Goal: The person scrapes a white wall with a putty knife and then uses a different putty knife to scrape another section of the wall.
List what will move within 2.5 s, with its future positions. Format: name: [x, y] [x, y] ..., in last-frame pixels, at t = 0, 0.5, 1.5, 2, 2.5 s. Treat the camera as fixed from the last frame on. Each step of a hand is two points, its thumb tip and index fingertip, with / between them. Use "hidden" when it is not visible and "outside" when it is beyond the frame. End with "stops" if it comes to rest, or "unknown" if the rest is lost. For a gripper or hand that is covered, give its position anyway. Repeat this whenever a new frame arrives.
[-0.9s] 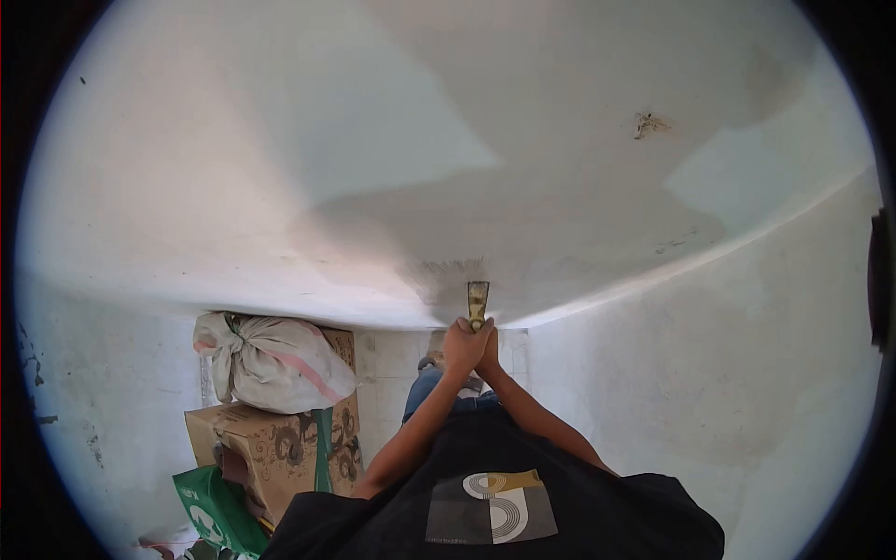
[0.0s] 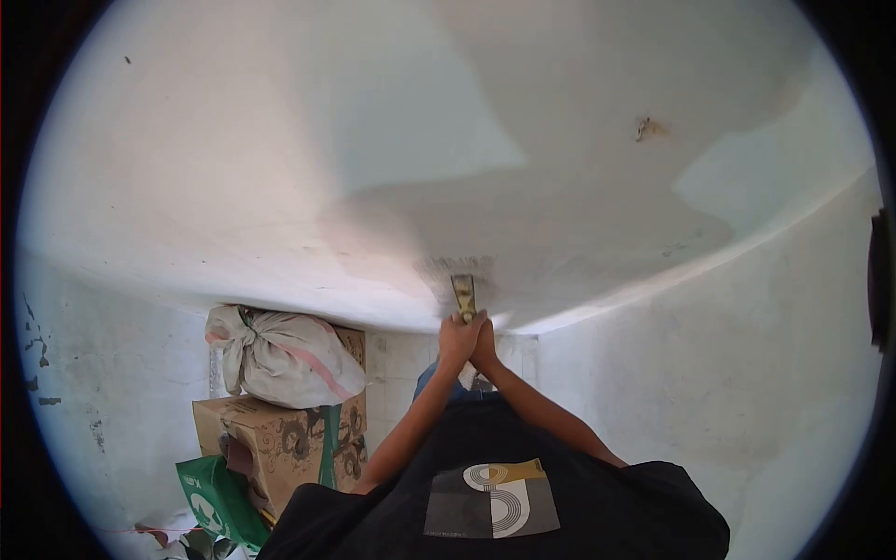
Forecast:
putty knife with yellow handle: [463, 295] [446, 286] [445, 302] [486, 297] [514, 296]
left hand: [483, 309]/[472, 318] [462, 304]/[449, 311] [463, 321]/[451, 328] [506, 320]/[492, 321] [533, 320]/[519, 324]
right hand: [459, 323]/[458, 324] [434, 321]/[436, 321] [432, 325]/[439, 328] [473, 322]/[478, 319] [497, 324]/[500, 323]

